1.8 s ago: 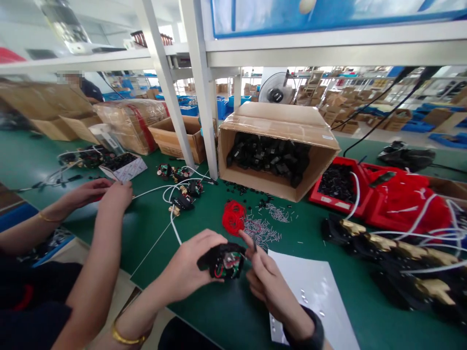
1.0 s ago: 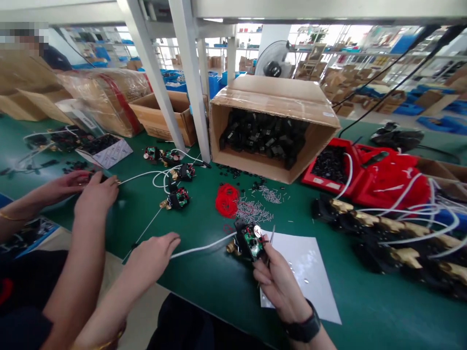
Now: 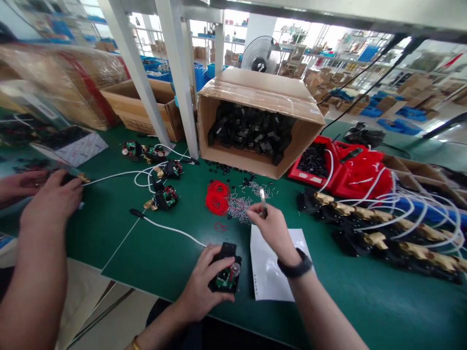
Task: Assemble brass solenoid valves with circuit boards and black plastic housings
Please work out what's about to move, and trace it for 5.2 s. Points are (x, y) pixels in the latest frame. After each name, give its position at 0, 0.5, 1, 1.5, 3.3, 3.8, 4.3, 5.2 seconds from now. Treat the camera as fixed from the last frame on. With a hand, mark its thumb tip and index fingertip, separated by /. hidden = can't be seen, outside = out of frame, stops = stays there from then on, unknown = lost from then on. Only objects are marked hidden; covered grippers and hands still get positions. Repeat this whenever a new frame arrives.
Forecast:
brass solenoid valve with black housing, circuit board and white cable: (227, 273) (227, 277) (224, 270) (220, 263) hidden hidden hidden (240, 253)
metal tweezers: (263, 204) (212, 219) (292, 199) (344, 249) (423, 299) (398, 284) (342, 269) (244, 308)
thin red sealing ring: (220, 227) (217, 224) (277, 215) (330, 265) (400, 313) (358, 287) (353, 282) (219, 314)
left hand: (234, 299)/(233, 260) (233, 297)/(232, 264) (231, 287)/(228, 254) (228, 274)/(221, 240) unknown
right hand: (245, 215)/(243, 218) (219, 225)/(219, 226) (282, 216)/(285, 221) (332, 260)/(329, 261) (388, 297)/(386, 301) (375, 283)/(375, 288) (349, 283)/(342, 271) (255, 297)/(248, 300)

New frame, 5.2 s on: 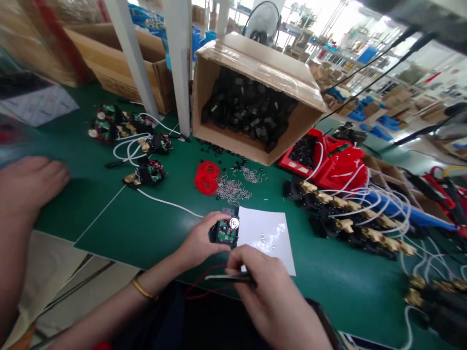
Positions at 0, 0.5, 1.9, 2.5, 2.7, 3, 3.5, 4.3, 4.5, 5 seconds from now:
metal tweezers: (230, 278) (238, 225) (236, 205) (230, 206) (228, 205) (225, 204) (237, 210) (249, 227) (249, 230) (246, 233)
thin red sealing ring: (207, 283) (222, 230) (226, 223) (227, 226) (227, 226) (227, 228) (230, 230) (229, 227) (230, 229) (227, 225)
left hand: (229, 245)/(230, 219) (230, 251)/(228, 218) (226, 244)/(221, 210) (225, 245)/(217, 223) (225, 245)/(217, 228) (226, 249)/(218, 219) (226, 248)/(227, 217) (230, 212)/(225, 216) (226, 215)/(226, 215) (224, 237)/(221, 206)
right hand: (241, 268)/(235, 270) (233, 228)/(233, 234) (233, 211)/(234, 216) (227, 212)/(227, 217) (227, 212)/(230, 218) (226, 217)/(231, 218) (238, 218)/(235, 220) (239, 228)/(235, 231) (239, 231)/(233, 232) (233, 241)/(231, 234)

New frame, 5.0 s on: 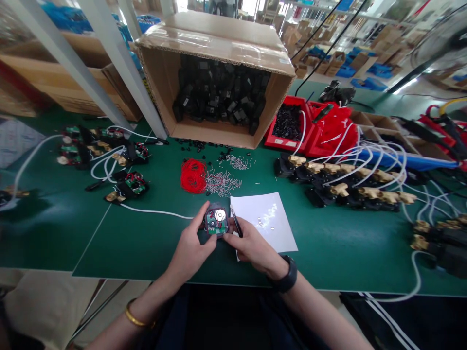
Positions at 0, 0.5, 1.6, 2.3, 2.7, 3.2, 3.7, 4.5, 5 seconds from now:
brass solenoid valve with black housing, circuit board and white cable: (216, 221) (217, 222) (221, 227) (226, 227) (214, 225) (226, 268) (226, 267) (218, 231) (220, 225)
metal tweezers: (237, 224) (199, 193) (228, 232) (235, 229) (284, 212) (264, 244) (265, 244) (269, 244) (255, 224)
left hand: (215, 233)/(208, 203) (213, 237)/(208, 209) (232, 238)/(226, 211) (235, 238)/(229, 211) (222, 242)/(221, 218) (226, 290)/(240, 244) (226, 288)/(240, 242) (225, 256)/(215, 216) (227, 240)/(214, 210)
right hand: (224, 235)/(223, 228) (207, 195)/(201, 195) (234, 229)/(222, 226) (237, 227)/(229, 228) (269, 210)/(262, 224) (249, 238)/(254, 244) (252, 238)/(252, 245) (256, 238)/(257, 239) (244, 220)/(246, 223)

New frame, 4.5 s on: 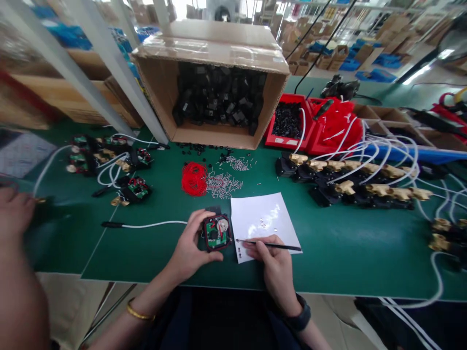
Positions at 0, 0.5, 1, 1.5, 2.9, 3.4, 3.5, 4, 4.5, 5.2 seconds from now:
brass solenoid valve with black housing, circuit board and white cable: (217, 232) (219, 226) (218, 224) (218, 223) (213, 214) (216, 216) (216, 216) (218, 217) (216, 217) (233, 240)
metal tweezers: (270, 245) (253, 224) (254, 229) (254, 229) hidden hidden (228, 107) (332, 216) (326, 208) (250, 228)
black plastic housing cover: hidden hidden hidden hidden hidden hidden (223, 116) (324, 213) (323, 214) (242, 242)
left hand: (224, 258)/(214, 217) (226, 242)/(213, 211) (227, 240)/(214, 209) (226, 240)/(214, 209) (214, 232)/(210, 215) (220, 181)/(214, 162) (220, 196)/(215, 175) (221, 223)/(214, 204) (221, 225)/(206, 202) (239, 254)/(233, 219)
right hand: (256, 238)/(258, 240) (241, 221)/(244, 223) (241, 223)/(243, 224) (239, 225)/(241, 224) unknown

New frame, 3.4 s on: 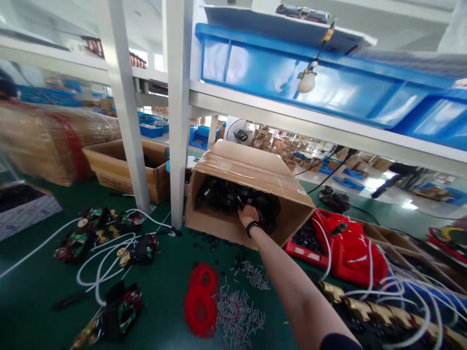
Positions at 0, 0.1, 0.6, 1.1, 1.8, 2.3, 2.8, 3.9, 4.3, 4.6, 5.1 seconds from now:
metal tweezers: hidden (251, 208) outside outside outside outside outside outside outside outside outside
black plastic housing cover: hidden (245, 215) outside outside outside outside outside outside outside outside outside
left hand: (242, 315)/(237, 279) outside/(237, 306) outside outside outside outside outside outside outside outside outside

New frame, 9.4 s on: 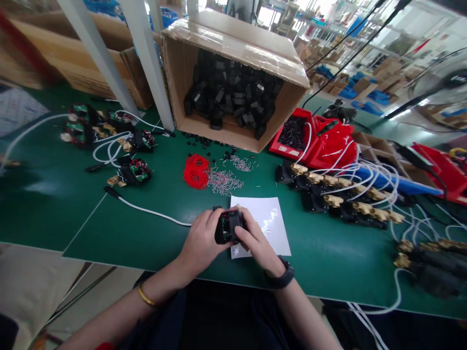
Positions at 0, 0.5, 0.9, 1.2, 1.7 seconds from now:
brass solenoid valve with black housing, circuit board and white cable: (225, 228) (213, 225) (208, 226) (208, 223) (202, 224)
metal tweezers: (240, 216) (233, 221) (231, 219) (228, 217) hidden
black plastic housing cover: (233, 227) (218, 224) (210, 224) (209, 220) (204, 223)
left hand: (229, 238)/(226, 212) (220, 238)/(207, 208) (207, 209)/(212, 203) (204, 203)/(212, 206) (201, 212)/(206, 207)
right hand: (235, 227)/(230, 210) (218, 229)/(218, 221) (209, 231)/(212, 224) (208, 227)/(211, 221) unknown

